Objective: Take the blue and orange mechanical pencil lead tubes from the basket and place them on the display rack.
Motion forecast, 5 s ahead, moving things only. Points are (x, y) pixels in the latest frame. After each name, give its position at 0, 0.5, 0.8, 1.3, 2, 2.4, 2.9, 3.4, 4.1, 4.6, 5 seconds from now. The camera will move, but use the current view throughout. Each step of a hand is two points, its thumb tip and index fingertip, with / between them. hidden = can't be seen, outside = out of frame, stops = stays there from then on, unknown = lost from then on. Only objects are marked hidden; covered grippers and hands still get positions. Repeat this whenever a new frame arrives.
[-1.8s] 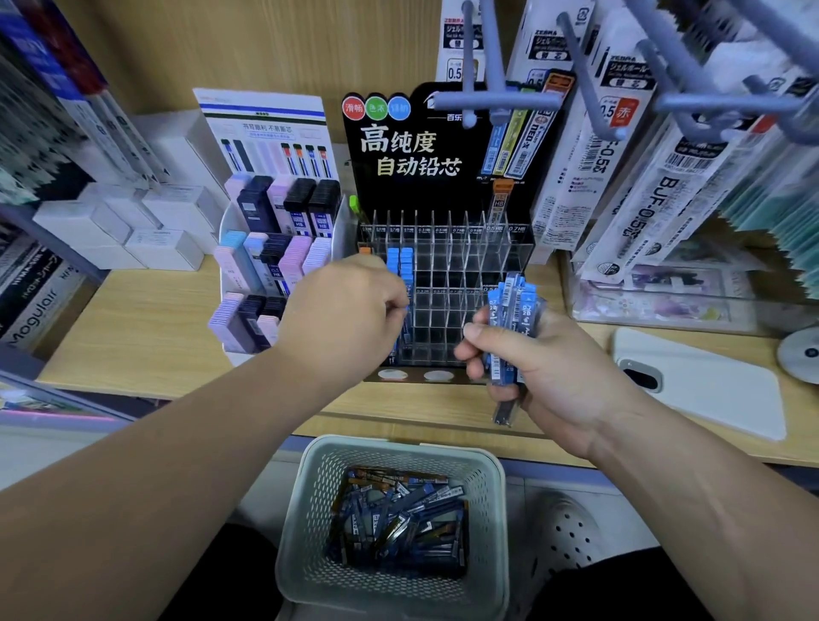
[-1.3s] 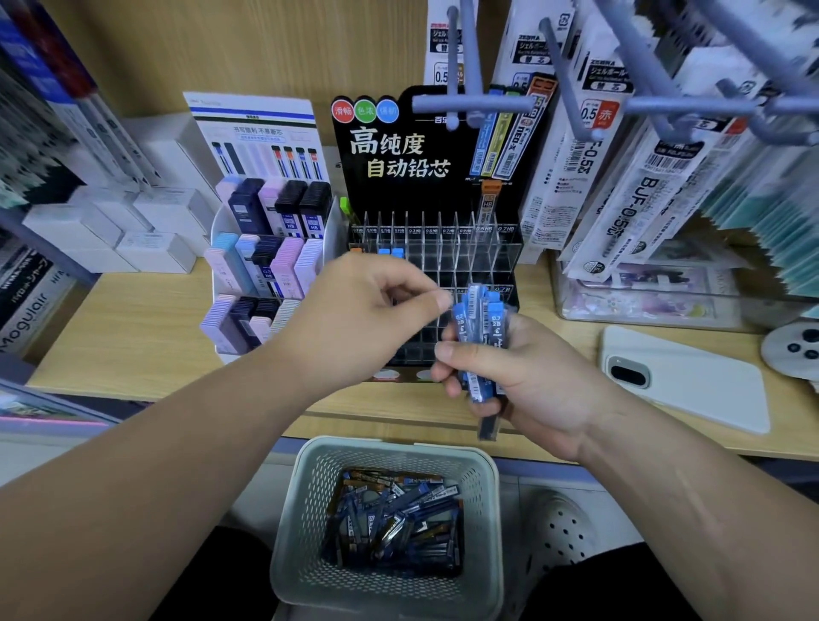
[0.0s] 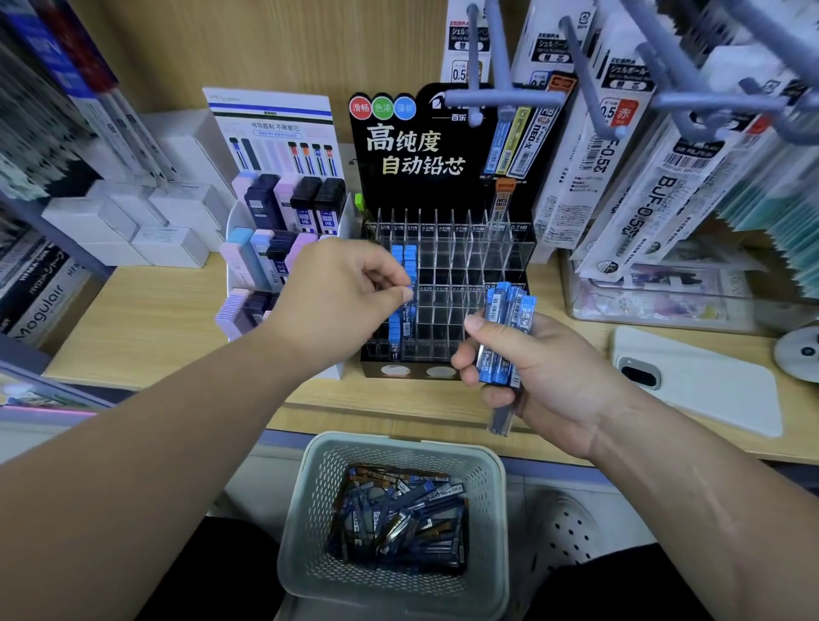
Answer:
bunch of pencil lead tubes: (504, 338) (504, 338) (504, 338) (497, 346) (498, 342) (509, 330) (507, 334) (511, 332) (488, 350) (487, 352) (516, 335)
blue-capped lead tube: (408, 307) (411, 315) (410, 325) hidden hidden hidden hidden hidden hidden hidden hidden
blue-capped lead tube: hidden hidden hidden hidden (454, 331) (433, 294) (409, 310) (411, 317) hidden hidden hidden
blue-capped lead tube: hidden hidden hidden hidden hidden hidden hidden hidden (469, 329) (452, 331) (410, 303)
left hand: (409, 290)/(407, 291) (414, 291)/(416, 294) (409, 307)/(408, 316) (431, 295)/(420, 306) (436, 300)/(445, 295) (406, 256)/(411, 249) (404, 291)/(414, 288) (407, 297)/(415, 293) (426, 287)/(431, 295) (444, 298)/(446, 292) (390, 261)/(393, 254)
right hand: (462, 321)/(465, 328) (463, 325)/(465, 330) (461, 326)/(465, 332) (449, 339)/(455, 345) (455, 335)/(454, 334) (468, 310)/(468, 319) (466, 319)/(469, 322) (470, 314)/(469, 322) (444, 347)/(449, 357) (439, 346)/(433, 348) (474, 321)/(468, 317)

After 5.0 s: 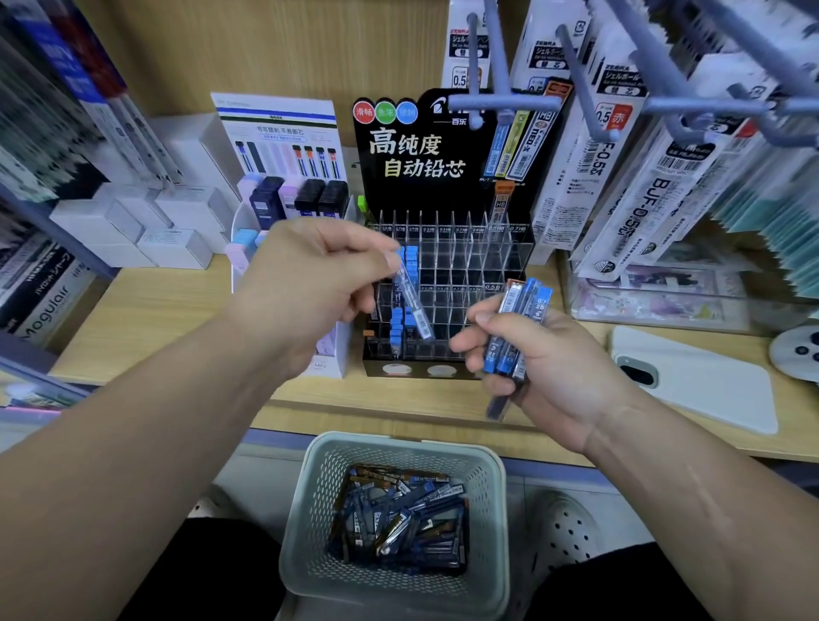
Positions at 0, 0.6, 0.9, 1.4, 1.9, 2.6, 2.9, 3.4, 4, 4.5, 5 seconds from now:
bunch of pencil lead tubes: (516, 333) (520, 334) (517, 336) (505, 348) (488, 363) (529, 344) (553, 331) (561, 331) (555, 331) (516, 354) (503, 313)
blue-capped lead tube: (412, 301) (410, 322) (409, 333) (409, 327) hidden hidden hidden hidden hidden hidden hidden
orange-capped lead tube: (508, 305) (510, 304) (507, 306) (490, 320) (469, 337) (478, 317) (481, 210) (500, 203) (501, 212) stops
blue-capped lead tube: hidden hidden hidden hidden hidden hidden hidden hidden hidden (476, 365) (425, 344)
left hand: (392, 260)/(395, 254) (401, 303)/(410, 301) (406, 322)/(415, 320) (407, 319)/(408, 313) (453, 310)/(467, 313) (466, 287)/(471, 290) (467, 181)/(465, 177) (497, 173)/(503, 168) (505, 197)/(499, 193) (431, 320)/(435, 328) (390, 346)/(370, 360)
right hand: (474, 319)/(469, 316) (479, 321)/(474, 316) (473, 322)/(472, 319) (462, 345)/(451, 341) (445, 362)/(429, 355) (484, 328)/(465, 332) (517, 310)/(491, 312) (525, 309)/(502, 315) (513, 315)/(490, 323) (452, 361)/(454, 364) (459, 318)/(455, 318)

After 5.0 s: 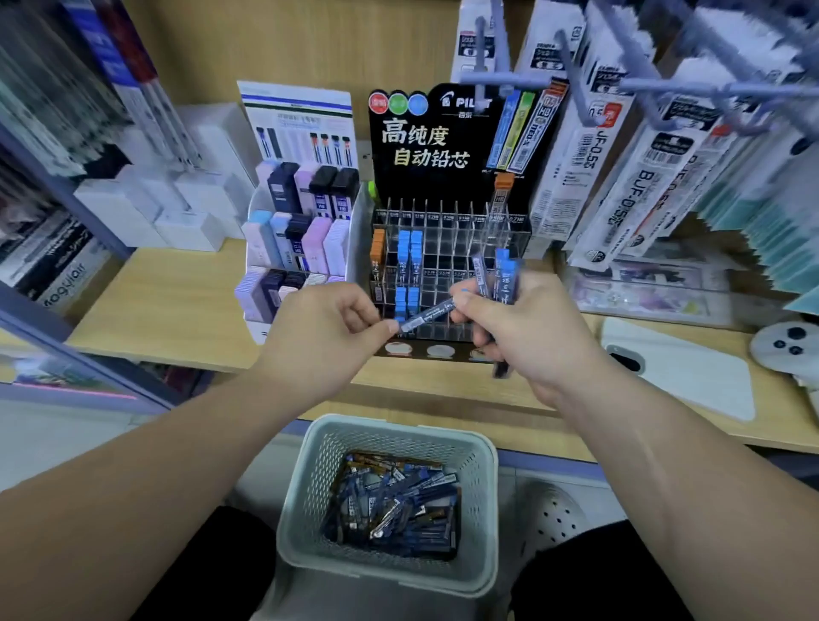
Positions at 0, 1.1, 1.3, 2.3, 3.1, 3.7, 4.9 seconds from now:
bunch of pencil lead tubes: (500, 292) (452, 273) (454, 274) (468, 274) (477, 303) (488, 291) (486, 295)
blue-capped lead tube: (427, 316) (415, 315) (418, 314) (411, 324) (411, 324) (411, 324) hidden
blue-capped lead tube: hidden hidden hidden hidden (452, 295) (432, 288) (420, 331)
blue-capped lead tube: hidden hidden hidden hidden (460, 293) (465, 275) (462, 280)
left hand: (394, 321)/(375, 333) (399, 310)/(372, 320) (397, 310)/(370, 325) (396, 310)/(374, 318) (406, 312)/(379, 313) (411, 265)/(409, 270) (424, 310)/(439, 293)
right hand: (460, 296)/(456, 296) (431, 288)/(436, 292) (434, 293)/(441, 301) (433, 293)/(443, 289) (436, 309)/(452, 312) (446, 293)/(452, 297) (439, 304)/(448, 304)

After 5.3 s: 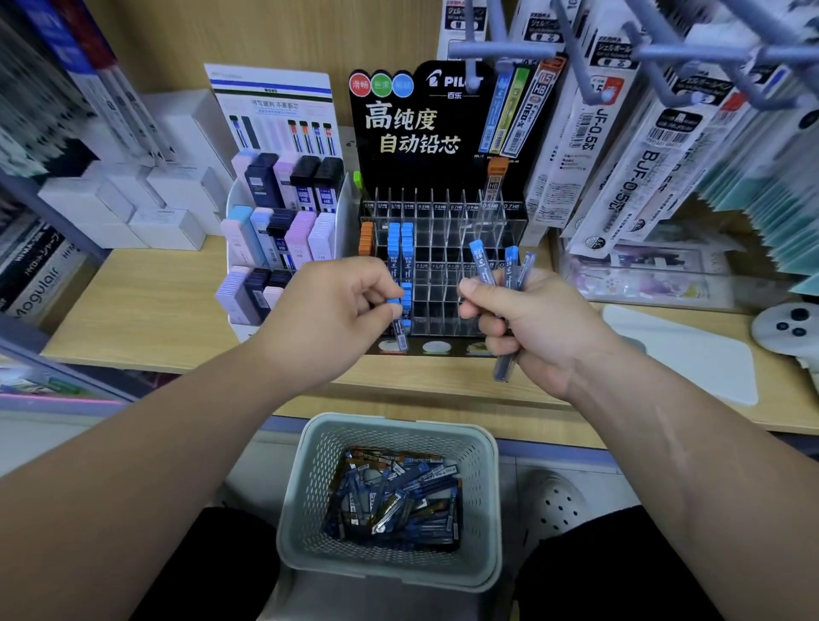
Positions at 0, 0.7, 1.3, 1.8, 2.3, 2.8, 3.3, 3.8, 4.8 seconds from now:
bunch of pencil lead tubes: (504, 289) (507, 294) (486, 307) (504, 287) (505, 288) (500, 291) (488, 323) (511, 331) (509, 311)
blue-capped lead tube: (484, 266) (483, 276) (451, 283) (431, 221) (423, 233) (423, 241) hidden hidden hidden
blue-capped lead tube: (512, 274) (513, 281) (483, 288) (503, 269) (500, 273) (496, 277) (479, 277) (410, 221) hidden
left hand: (395, 307)/(399, 306) (403, 320)/(410, 309) (433, 257)/(437, 258) (422, 182)/(418, 182) (425, 213)/(424, 212) (421, 210)/(420, 212) (470, 255)/(470, 258) (402, 180)/(405, 174) (467, 208)/(469, 213)
right hand: (460, 288)/(469, 290) (464, 296)/(458, 303) (435, 300)/(427, 308) (457, 275)/(448, 285) (452, 284)/(454, 294) (448, 291)/(442, 296) (424, 300)/(433, 303) (462, 265)/(449, 297) (492, 221)/(432, 294)

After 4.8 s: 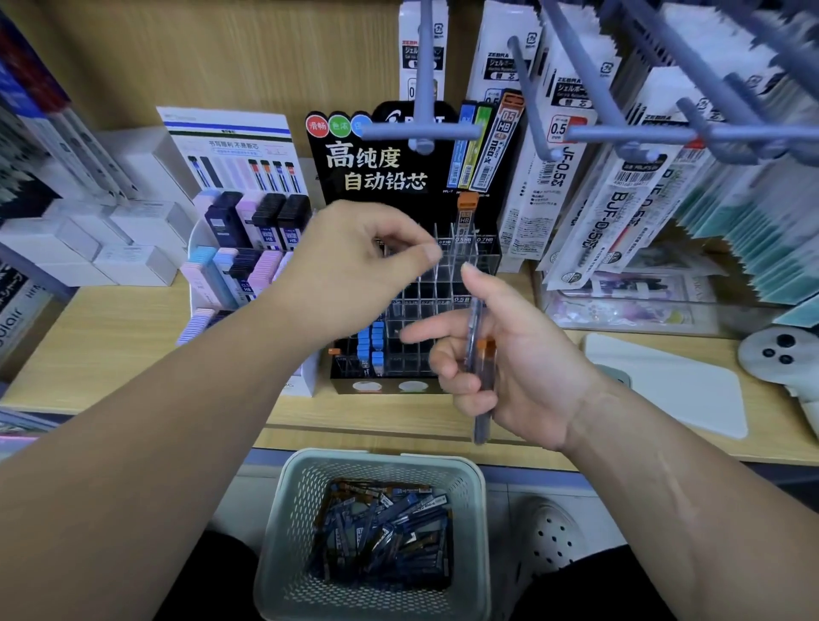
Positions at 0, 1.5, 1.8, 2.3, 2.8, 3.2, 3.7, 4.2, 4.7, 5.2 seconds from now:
blue-capped lead tube: (473, 327) (420, 255) (397, 270) (401, 268) (391, 276) (393, 284) hidden hidden hidden hidden
orange-capped lead tube: (484, 391) (474, 232) (469, 235) (460, 241) (456, 255) (454, 267) (450, 283) (459, 292) (471, 216) (464, 225)
left hand: (434, 250)/(436, 255) (357, 330)/(375, 300) (362, 336)/(381, 290) (358, 332)/(382, 286) (356, 333)/(380, 287) (358, 337)/(382, 290) (419, 304)/(427, 319) (449, 325)/(444, 306) (362, 332)/(344, 274) (360, 340)/(343, 276)
right hand: (459, 265)/(400, 340) (427, 229)/(414, 214) (407, 246)/(401, 237) (410, 240)/(407, 234) (399, 252)/(394, 246) (399, 282)/(393, 276) (447, 203)/(430, 186) (481, 254)/(485, 248) (487, 198)/(480, 181) (474, 222)/(465, 203)

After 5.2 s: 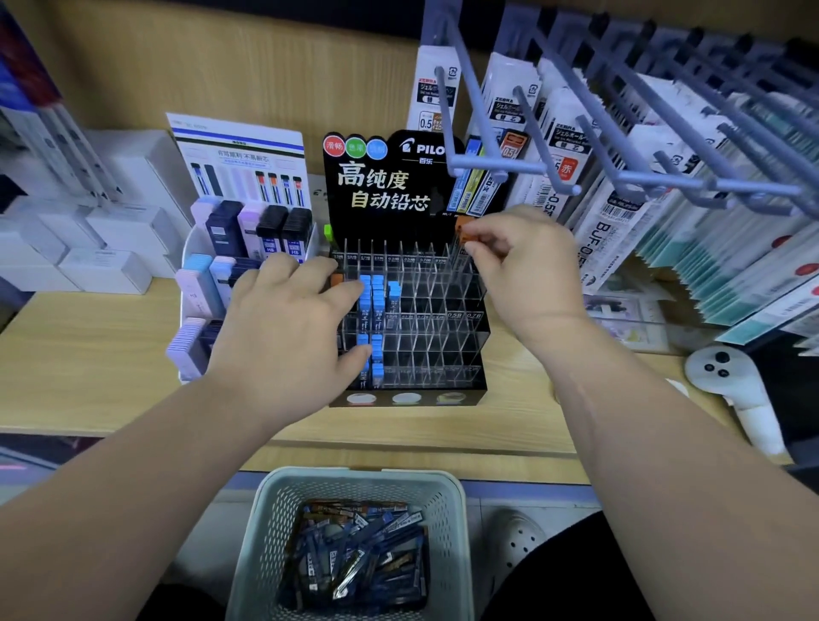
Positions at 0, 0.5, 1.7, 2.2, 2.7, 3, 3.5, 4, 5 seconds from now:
handful of pencil lead tubes: hidden hidden hidden hidden (374, 578) (373, 584) (368, 584) (375, 599) (376, 611)
left hand: (360, 352)/(344, 288) (358, 351)/(344, 285) (237, 572)/(249, 568) (254, 557)/(245, 573) (246, 548)/(242, 557) (245, 546)/(241, 557) (248, 545)/(243, 553) stops
right hand: (470, 243)/(462, 226) (476, 245)/(470, 218) (378, 572)/(389, 532) (374, 589)/(392, 531) (359, 618)/(387, 544) outside/(384, 552) outside/(379, 552) outside/(379, 571) outside/(369, 593)

